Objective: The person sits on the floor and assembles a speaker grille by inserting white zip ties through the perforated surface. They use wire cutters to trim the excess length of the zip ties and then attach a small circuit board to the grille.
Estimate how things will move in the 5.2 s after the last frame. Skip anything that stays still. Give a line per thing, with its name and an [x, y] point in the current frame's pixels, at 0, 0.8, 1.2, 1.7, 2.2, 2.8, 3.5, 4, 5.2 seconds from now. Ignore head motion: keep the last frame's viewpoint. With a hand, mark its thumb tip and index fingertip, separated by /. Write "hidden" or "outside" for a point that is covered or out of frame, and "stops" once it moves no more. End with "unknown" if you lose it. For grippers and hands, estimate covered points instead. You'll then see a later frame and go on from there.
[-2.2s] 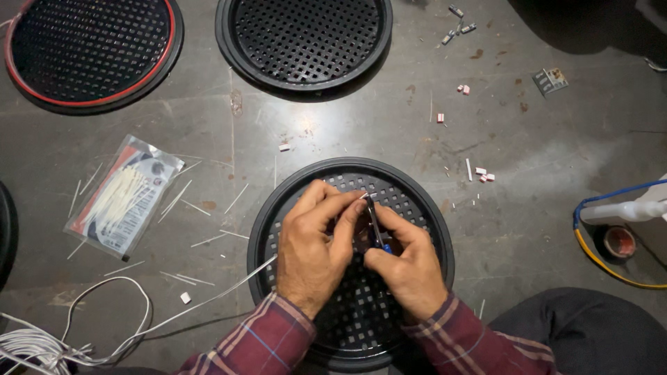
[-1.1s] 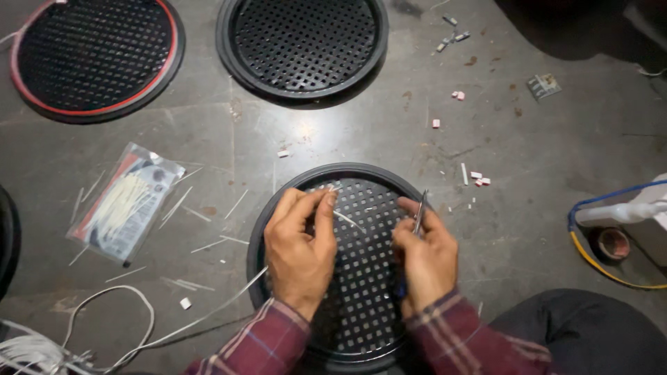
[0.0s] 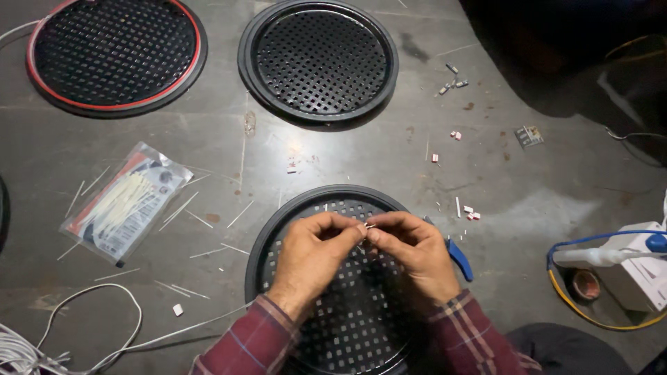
long white cable: [366, 226] [334, 217] [335, 211] [351, 232] [358, 231] [353, 236] [357, 246] [358, 249] [357, 252]
left hand: [359, 230]/[358, 231] [334, 206]/[331, 214] [339, 218]/[335, 221] [348, 235]/[340, 242] [353, 234]/[347, 245] [349, 234]/[343, 243] [350, 241]/[353, 251] stops
right hand: [373, 233]/[369, 224] [359, 250]/[360, 247] [394, 226]/[393, 221] [364, 266]/[375, 256] [375, 243]/[378, 234] [378, 265]/[377, 268] [358, 257]/[366, 249] stops

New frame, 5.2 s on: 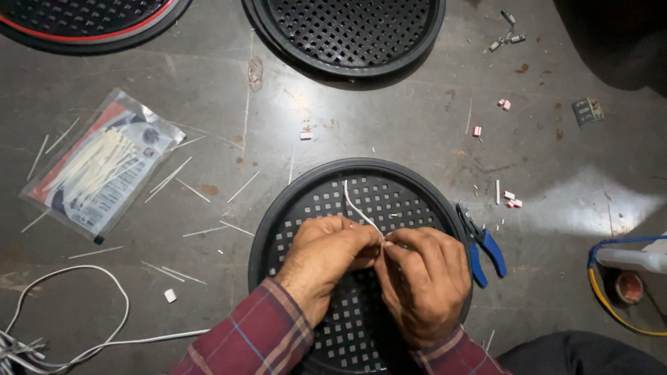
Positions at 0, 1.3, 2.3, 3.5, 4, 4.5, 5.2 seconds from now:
left hand: [373, 229]/[374, 239] [373, 233]/[365, 236] [372, 233]/[369, 232] [373, 231]/[370, 230] [374, 227]/[370, 226] stops
right hand: [379, 252]/[390, 245] [393, 249]/[398, 240] [381, 250]/[376, 249] [384, 247]/[382, 254] [376, 247]/[382, 239] [386, 242]/[389, 241] [397, 233]/[388, 254]

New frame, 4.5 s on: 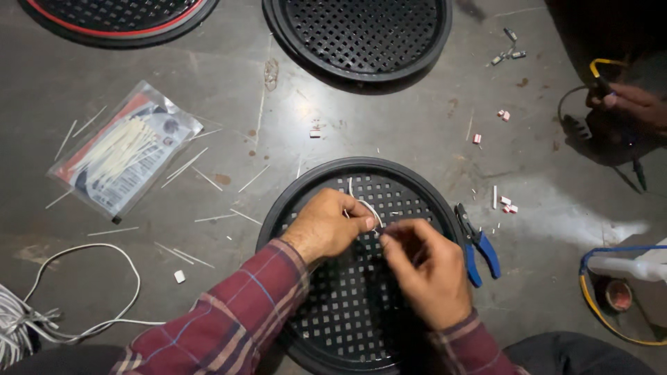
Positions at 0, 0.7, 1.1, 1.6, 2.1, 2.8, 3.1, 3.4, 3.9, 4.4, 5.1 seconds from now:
long white cable: [376, 229] [379, 228] [377, 228] [380, 232] [377, 227] [377, 211] [376, 214] [369, 207] [376, 213] [375, 216] [380, 221]
short white wire lead: [364, 204] [366, 203] [366, 203] [365, 203] [366, 203] [374, 215] [373, 218] [368, 217] [371, 218] [374, 218] [380, 223]
left hand: [375, 222]/[370, 219] [377, 222]/[372, 220] [376, 220]/[371, 219] [378, 224]/[373, 223] [376, 222]/[373, 220] [373, 210]/[367, 209] [374, 214]/[360, 214] [366, 212]/[355, 210] [368, 222]/[362, 216] [368, 222]/[357, 216] [372, 219]/[363, 214]
right hand: [386, 238]/[389, 238] [397, 231]/[387, 251] [380, 239]/[390, 227] [393, 233]/[388, 252] [380, 237]/[386, 227] [388, 230]/[385, 234] [383, 232]/[383, 235] [382, 237]/[388, 227] [372, 238]/[372, 228] [384, 229]/[385, 224] [383, 236]/[394, 225]

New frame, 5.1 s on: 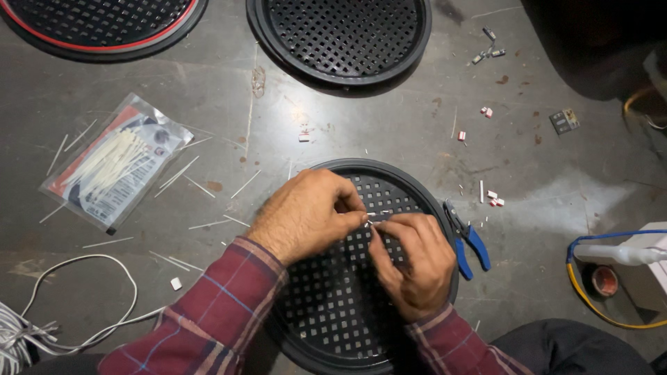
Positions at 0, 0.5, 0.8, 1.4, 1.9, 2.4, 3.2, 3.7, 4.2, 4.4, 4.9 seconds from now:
long white cable: [370, 220] [370, 224] [369, 224] [368, 225] [367, 224] [378, 231] [373, 218] [378, 221] [372, 215] [372, 214] [375, 220]
left hand: [362, 218]/[353, 213] [364, 227]/[354, 224] [363, 229]/[353, 226] [363, 229]/[354, 227] [369, 230]/[366, 219] [365, 231]/[363, 233] [367, 219]/[367, 211] [371, 220]/[366, 221] [366, 218]/[362, 210] [367, 214]/[362, 212] [369, 217]/[364, 218]
right hand: [374, 234]/[384, 223] [371, 234]/[382, 229] [370, 234]/[380, 232] [368, 237]/[378, 233] [373, 232]/[384, 234] [383, 234]/[404, 237] [377, 230]/[383, 214] [386, 223]/[382, 226] [391, 227]/[395, 203] [379, 228]/[383, 211] [388, 216]/[378, 225]

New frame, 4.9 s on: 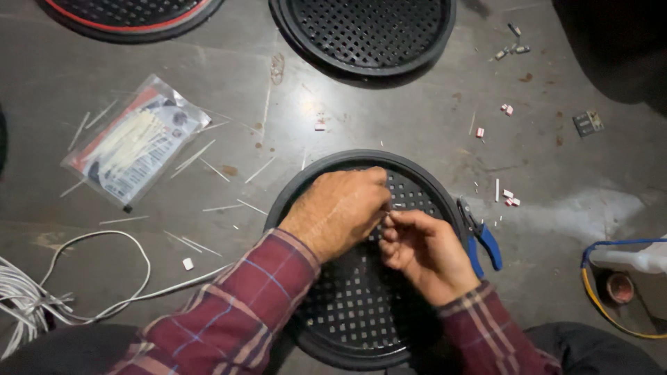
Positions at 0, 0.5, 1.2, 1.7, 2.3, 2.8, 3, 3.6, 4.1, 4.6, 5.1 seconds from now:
right hand: [401, 210]/[390, 218] [394, 221]/[397, 199] [396, 210]/[391, 219] [386, 219]/[392, 204] [397, 212]/[391, 218] [387, 220]/[392, 208] [388, 215]/[386, 219] [397, 215]/[404, 203] [390, 216]/[394, 210] [405, 200]/[396, 227] [390, 216]/[397, 207]

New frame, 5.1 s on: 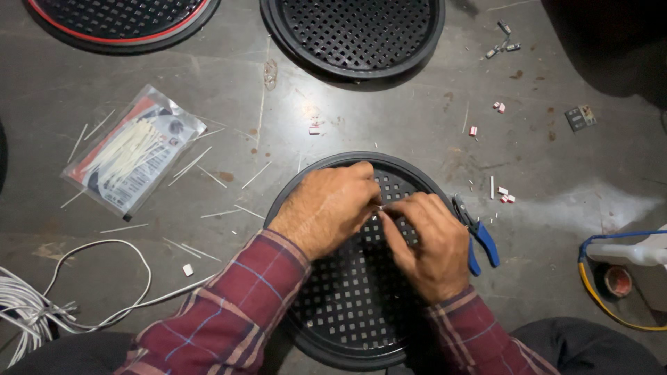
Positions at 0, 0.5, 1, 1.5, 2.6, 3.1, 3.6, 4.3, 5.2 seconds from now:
long white cable: [380, 207] [381, 211] [382, 205] [395, 210] [380, 200] [380, 200] [380, 206] [379, 205] [372, 199]
left hand: [374, 207]/[372, 202] [375, 211]/[371, 207] [377, 208]/[372, 206] [387, 213]/[381, 212] [373, 204]/[371, 197] [374, 203]/[371, 199] [375, 207]/[373, 201] [372, 211]/[368, 207] [368, 189]/[372, 192]
right hand: [385, 216]/[391, 208] [404, 199]/[392, 231] [391, 215]/[396, 212] [403, 210]/[394, 219] [395, 206]/[388, 203] [392, 208]/[386, 205] stops

